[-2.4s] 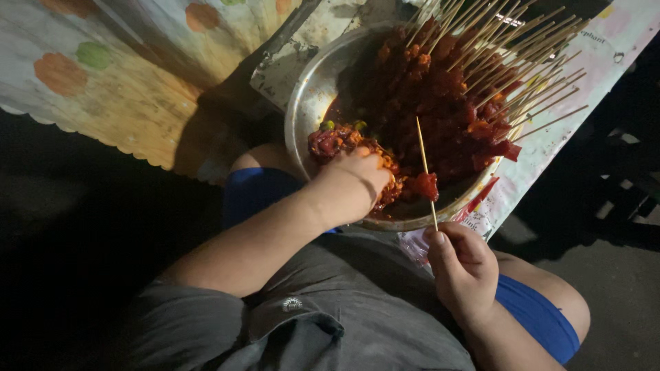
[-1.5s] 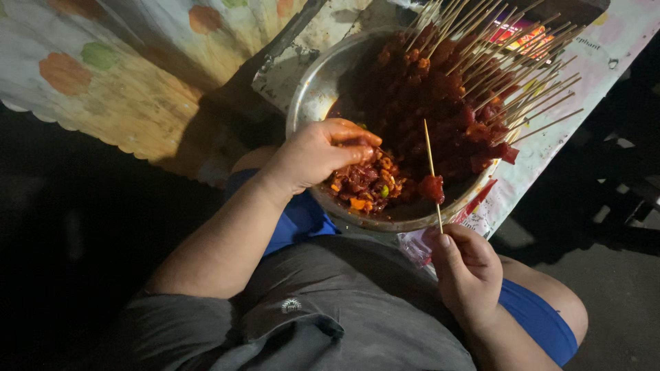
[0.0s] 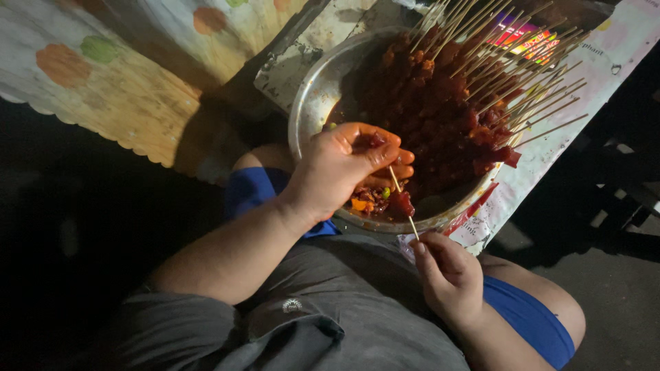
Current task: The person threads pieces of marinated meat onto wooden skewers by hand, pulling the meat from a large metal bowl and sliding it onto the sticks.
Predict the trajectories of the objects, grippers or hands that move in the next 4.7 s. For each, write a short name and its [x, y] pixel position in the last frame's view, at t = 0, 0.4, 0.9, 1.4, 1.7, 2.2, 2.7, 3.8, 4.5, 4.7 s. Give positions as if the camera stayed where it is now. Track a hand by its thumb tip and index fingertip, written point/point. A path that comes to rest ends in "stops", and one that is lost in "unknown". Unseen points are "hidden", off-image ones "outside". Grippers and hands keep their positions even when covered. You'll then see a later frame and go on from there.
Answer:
wooden skewer with meat: [402, 200] [407, 201] [414, 192] [417, 189] [431, 183] [427, 183] [429, 183] [402, 196] [412, 197] [417, 190]
marinated meat piece: [374, 142] [391, 158] [415, 190] [414, 171] [429, 172] [425, 172] [426, 173] [399, 189] [408, 189] [416, 183]
marinated meat piece: hidden hidden hidden hidden hidden hidden hidden [384, 137] [405, 166] [415, 156]
left hand: [386, 142]/[396, 136] [380, 134]/[402, 139] [410, 166]/[428, 172] [414, 189]/[423, 165] [346, 150]/[341, 145] [326, 182]/[324, 183] [368, 189]/[374, 179] [377, 128]/[393, 132] [397, 157]/[417, 156] [392, 160]/[413, 151]
right hand: [419, 250]/[416, 242] [423, 250]/[420, 242] [428, 250]/[424, 240] [429, 247]/[425, 240] [442, 245]/[435, 238] [439, 245]/[434, 240] [440, 246]/[434, 238] [420, 252]/[417, 245] [423, 252]/[421, 243] [426, 250]/[423, 241]

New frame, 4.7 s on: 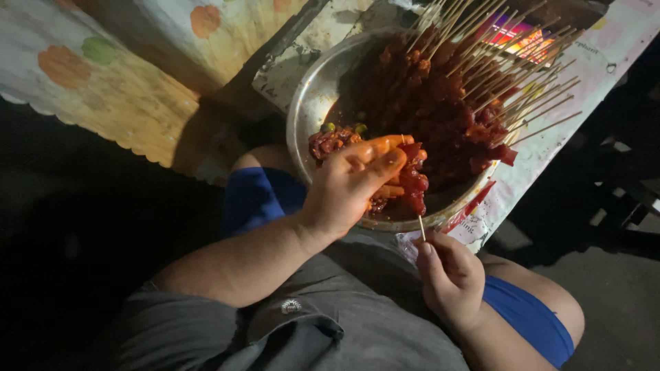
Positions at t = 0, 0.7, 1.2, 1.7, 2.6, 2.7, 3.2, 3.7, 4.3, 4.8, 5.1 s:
wooden skewer with meat: [415, 190] [418, 177] [412, 183] [416, 181] [425, 181] [427, 180] [427, 180] [428, 177] [421, 179] [394, 190] [400, 190]
marinated meat piece: [414, 182] [416, 160] [417, 175] [418, 189] [426, 188] [429, 188] [428, 187] [429, 184] [423, 186] [399, 199] [404, 197]
marinated meat piece: [411, 156] [412, 132] [416, 170] [414, 168] [423, 168] [425, 166] [424, 166] [426, 163] [419, 166] [392, 181] [398, 180]
left hand: [389, 159]/[410, 151] [429, 193]/[443, 182] [410, 163]/[425, 166] [390, 157]/[394, 115] [320, 157]/[316, 148] [320, 160]/[316, 148] [338, 137]/[335, 135] [348, 138]/[345, 122] [367, 121]/[375, 109] [358, 105]/[372, 102] [371, 120]/[386, 114]
right hand: [425, 249]/[421, 241] [427, 244]/[425, 238] [424, 249]/[422, 238] [428, 247]/[424, 241] [436, 249]/[430, 238] [437, 247]/[431, 238] [438, 247]/[432, 240] [441, 243]/[434, 238] [433, 247]/[428, 242] [419, 257]/[416, 246] [420, 252]/[418, 244]

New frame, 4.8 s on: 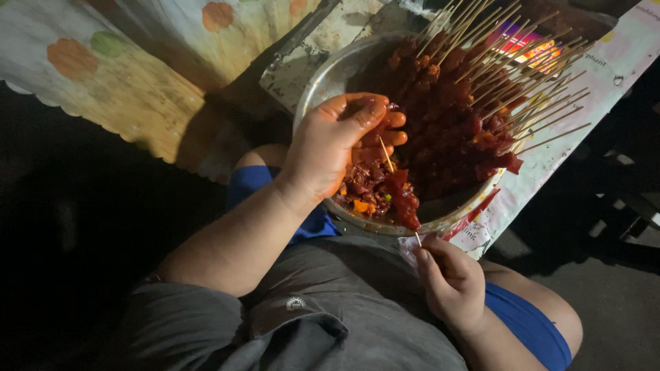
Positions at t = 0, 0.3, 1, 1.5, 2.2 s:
wooden skewer with meat: [400, 191] [406, 191] [409, 195] [411, 197] [416, 173]
marinated meat piece: [404, 200] [409, 198] [412, 202] [413, 204] [417, 179]
marinated meat piece: [398, 181] [404, 181] [407, 184] [409, 188] [414, 159]
marinated meat piece: [386, 114] [389, 122] [402, 143] [412, 169] [411, 133]
left hand: [372, 104]/[385, 102] [386, 119]/[399, 114] [389, 133]/[411, 144] [403, 151]/[420, 161] [428, 196]/[435, 195]

